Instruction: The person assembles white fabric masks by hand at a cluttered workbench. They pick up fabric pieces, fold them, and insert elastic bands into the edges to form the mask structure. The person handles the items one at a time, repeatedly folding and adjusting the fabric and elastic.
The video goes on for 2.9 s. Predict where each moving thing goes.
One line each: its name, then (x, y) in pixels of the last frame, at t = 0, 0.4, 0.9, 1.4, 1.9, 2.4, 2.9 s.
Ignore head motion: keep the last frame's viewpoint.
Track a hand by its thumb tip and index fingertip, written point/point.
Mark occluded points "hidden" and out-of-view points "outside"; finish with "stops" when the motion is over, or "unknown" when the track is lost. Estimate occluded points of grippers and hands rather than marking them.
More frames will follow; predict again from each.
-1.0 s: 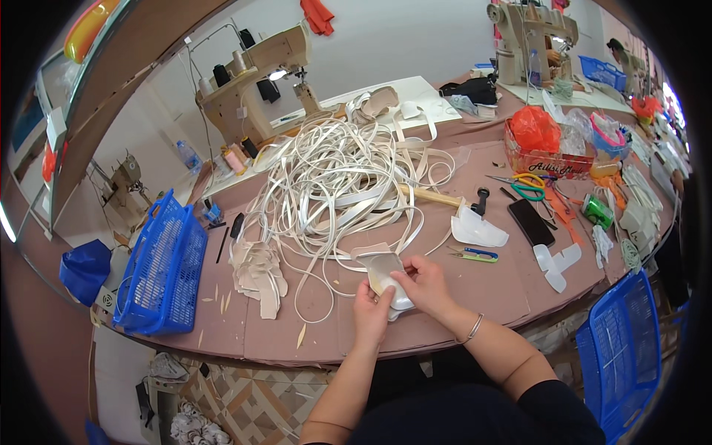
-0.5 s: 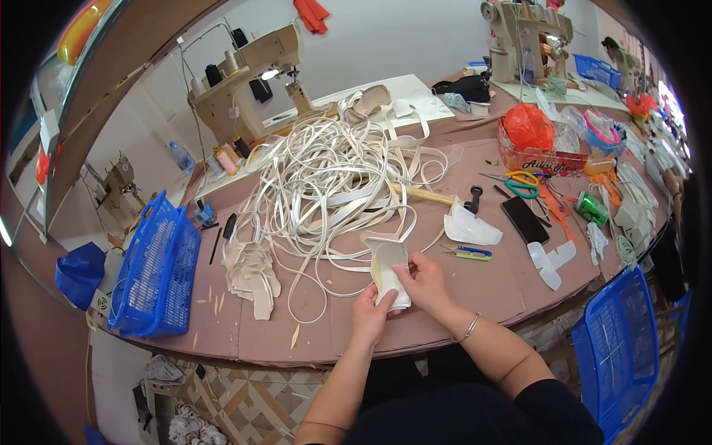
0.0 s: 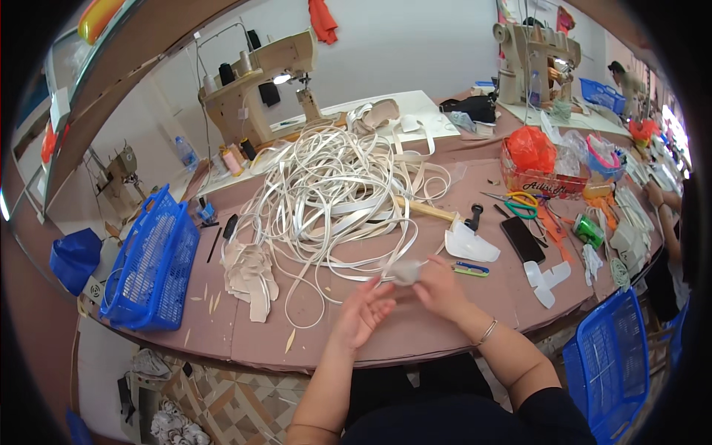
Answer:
white and beige fabric piece: (403, 273) (401, 276) (393, 288) (387, 300) (370, 291) (400, 296) (391, 266)
left hand: (372, 292)/(374, 279) (384, 289)/(386, 276) (387, 298)/(385, 291) (390, 305)/(378, 291) (361, 295)/(364, 283) (378, 289)/(394, 281) (388, 302)/(388, 290)
right hand: (413, 287)/(406, 275) (409, 267)/(400, 272) (396, 290)/(400, 290) (391, 302)/(398, 303) (417, 280)/(415, 272) (423, 261)/(410, 263) (417, 287)/(417, 268)

